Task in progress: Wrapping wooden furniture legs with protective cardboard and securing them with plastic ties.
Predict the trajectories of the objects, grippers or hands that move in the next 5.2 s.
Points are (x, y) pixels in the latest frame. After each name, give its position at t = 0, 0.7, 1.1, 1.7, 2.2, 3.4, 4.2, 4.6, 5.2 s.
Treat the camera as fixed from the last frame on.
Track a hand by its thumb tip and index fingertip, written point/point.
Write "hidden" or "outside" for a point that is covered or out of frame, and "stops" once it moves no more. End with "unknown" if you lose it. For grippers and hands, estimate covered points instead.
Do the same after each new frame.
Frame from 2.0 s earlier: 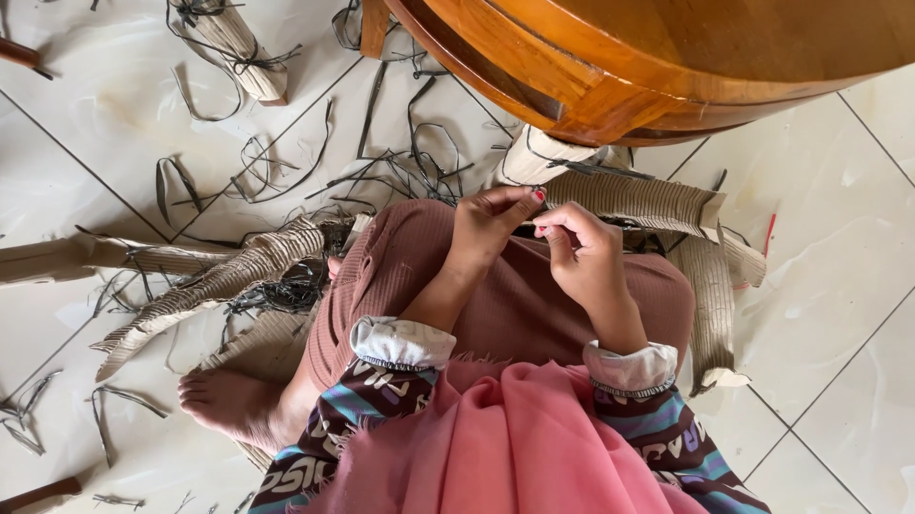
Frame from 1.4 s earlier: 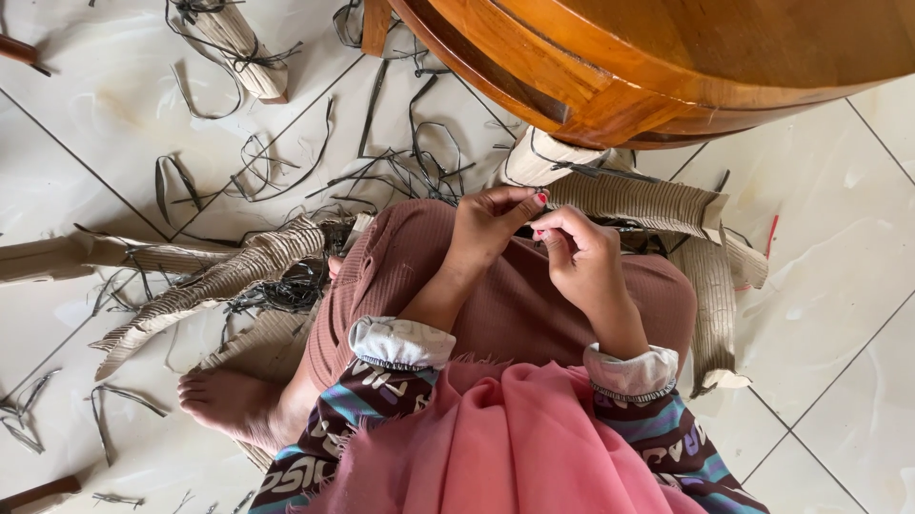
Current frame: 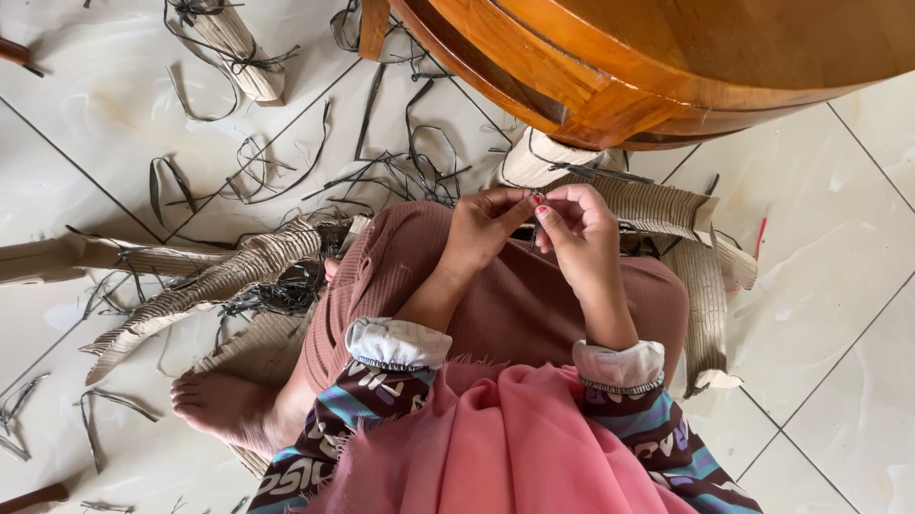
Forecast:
right hand: (543, 207)/(547, 199) (547, 214)/(550, 213) (538, 227)/(543, 229) (541, 217)/(559, 206) (538, 217)/(542, 210) (542, 212)/(541, 201) (545, 206)/(550, 195) (543, 204)/(551, 195) (540, 205)/(544, 198)

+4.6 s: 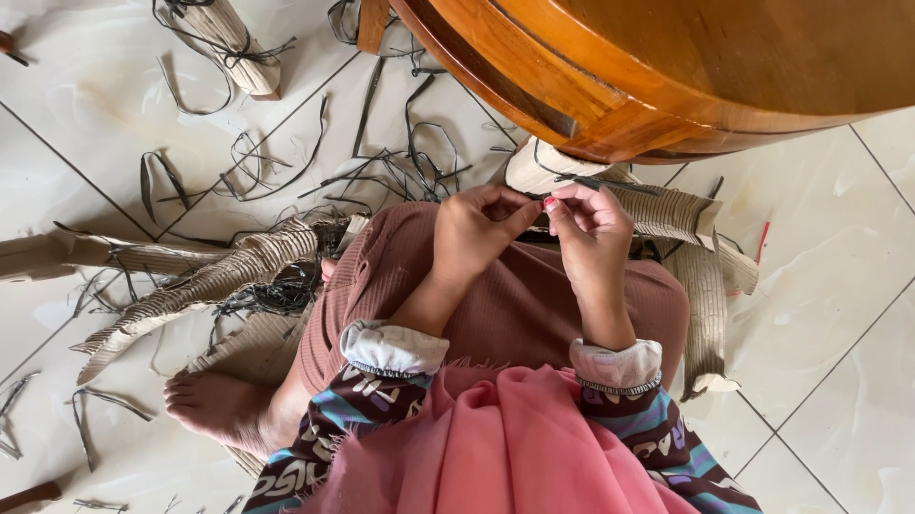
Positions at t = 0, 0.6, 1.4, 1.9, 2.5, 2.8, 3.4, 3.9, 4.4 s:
black plastic tie string: (543, 201) (540, 202) (539, 220) (519, 243) (527, 235) (529, 234) (538, 229) (526, 237) (540, 238)
left hand: (534, 211)/(529, 207) (533, 214)/(531, 210) (506, 221)/(498, 216) (502, 253)/(499, 249) (503, 251)/(501, 246) (506, 252)/(507, 248) (521, 246)/(517, 236) (529, 238)/(527, 229) (531, 240)/(530, 231)
right hand: (547, 202)/(556, 193) (544, 203)/(548, 196) (572, 214)/(576, 212) (541, 253)/(535, 248) (550, 240)/(547, 232) (557, 236)/(579, 219) (547, 238)/(560, 204) (518, 264)/(506, 249) (547, 243)/(554, 228)

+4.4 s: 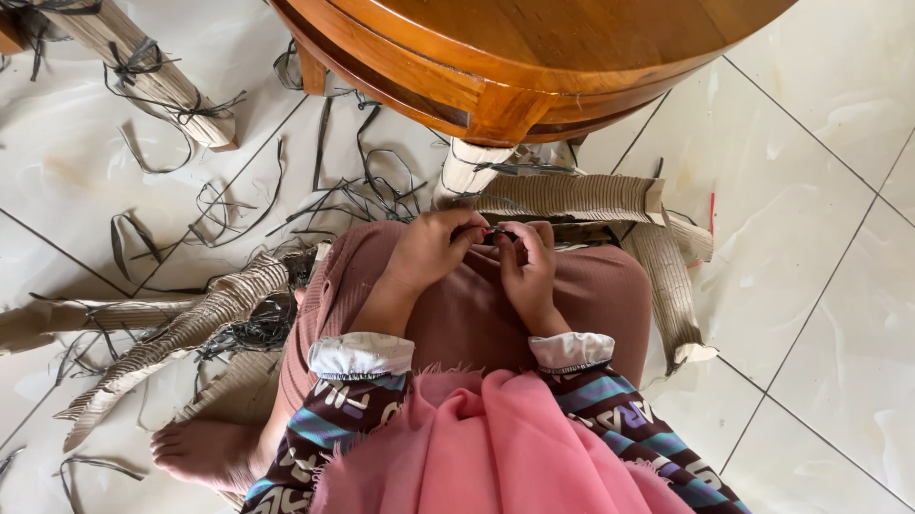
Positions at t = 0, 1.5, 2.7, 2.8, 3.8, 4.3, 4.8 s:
black plastic tie string: (492, 233) (492, 228) (487, 231) (488, 229) (453, 180) (442, 167) (468, 212)
left hand: (483, 236)/(482, 228) (463, 214)/(459, 215) (468, 223)/(468, 217) (466, 221)/(467, 217) (431, 168)/(439, 151) (418, 168)/(431, 159) (450, 222)/(455, 225)
right hand: (499, 237)/(503, 222) (520, 226)/(520, 227) (508, 231)/(508, 229) (509, 230)/(510, 229) (484, 153)/(502, 139) (482, 173)/(484, 155) (465, 217)/(476, 194)

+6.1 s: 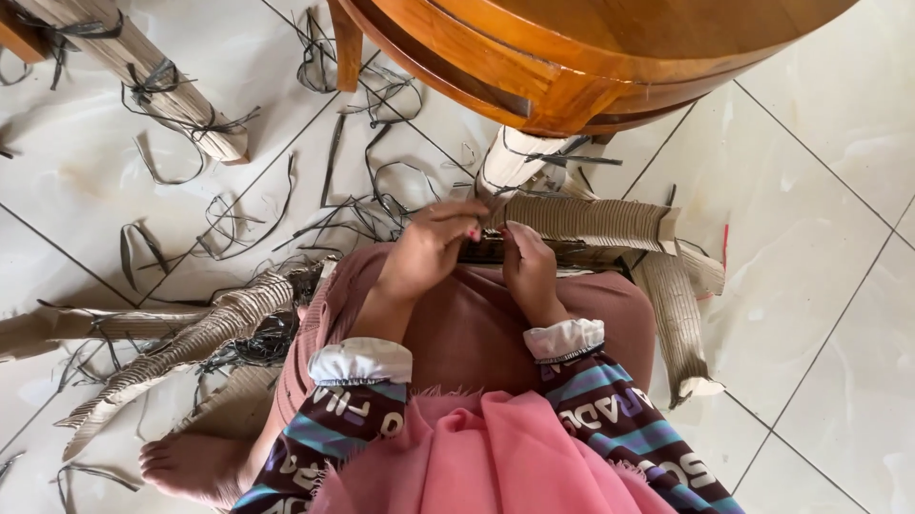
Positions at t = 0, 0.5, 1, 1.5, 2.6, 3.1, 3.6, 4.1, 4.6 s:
black plastic tie string: (493, 221) (490, 226) (492, 227) (489, 216) (484, 219) (476, 212) (472, 214) (481, 205) (491, 206)
left hand: (471, 225)/(475, 231) (488, 232)/(494, 228) (485, 227)/(491, 234) (489, 220)/(493, 214) (480, 223)/(484, 222) (456, 195)/(471, 209) (455, 186)/(467, 199) (436, 180)/(453, 199) (463, 193)/(475, 219)
right hand: (508, 231)/(499, 225) (492, 239)/(484, 238) (492, 230)/(489, 217) (491, 223)/(496, 219) (490, 222)/(485, 226) (487, 219)/(486, 223) (471, 235)/(483, 247) (496, 213)/(510, 222) (496, 205)/(513, 215)

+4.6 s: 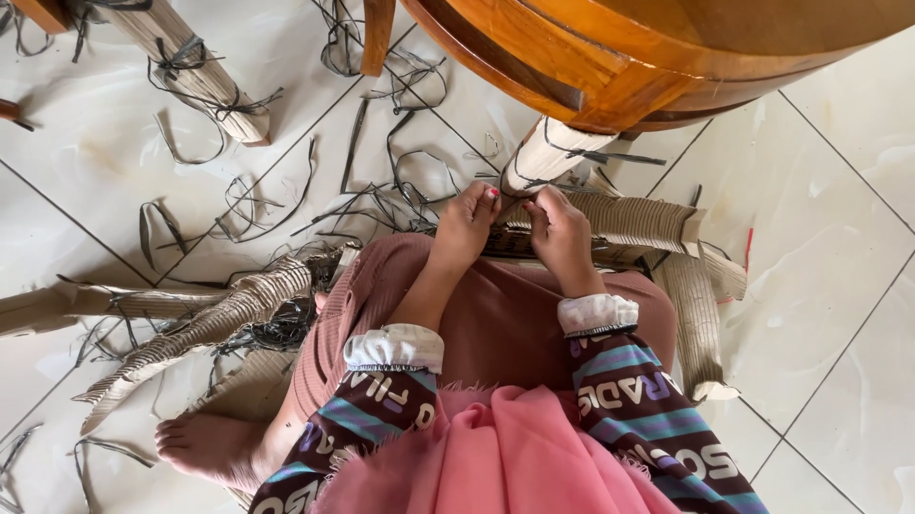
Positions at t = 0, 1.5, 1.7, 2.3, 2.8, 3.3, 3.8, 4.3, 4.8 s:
left hand: (486, 187)/(496, 214) (517, 205)/(515, 209) (519, 205)/(518, 208) (525, 211)/(517, 205) (525, 212)/(515, 204) (521, 216)/(518, 207) stops
right hand: (519, 201)/(535, 212) (522, 200)/(530, 212) (524, 201)/(534, 213) (524, 220)/(535, 233) (530, 222)/(524, 236) (532, 214)/(531, 210) (528, 213)/(527, 211) (527, 217)/(525, 217) (527, 217)/(524, 218)

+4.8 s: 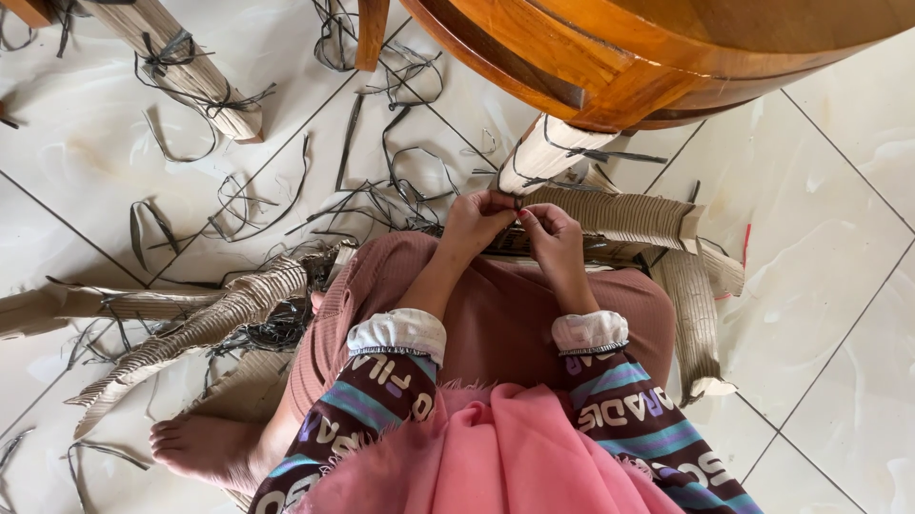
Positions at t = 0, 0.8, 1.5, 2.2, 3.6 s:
right hand: (523, 214)/(520, 215) (525, 212)/(521, 215) (515, 217)/(516, 214) (524, 212)/(522, 201) (531, 200)/(541, 194)

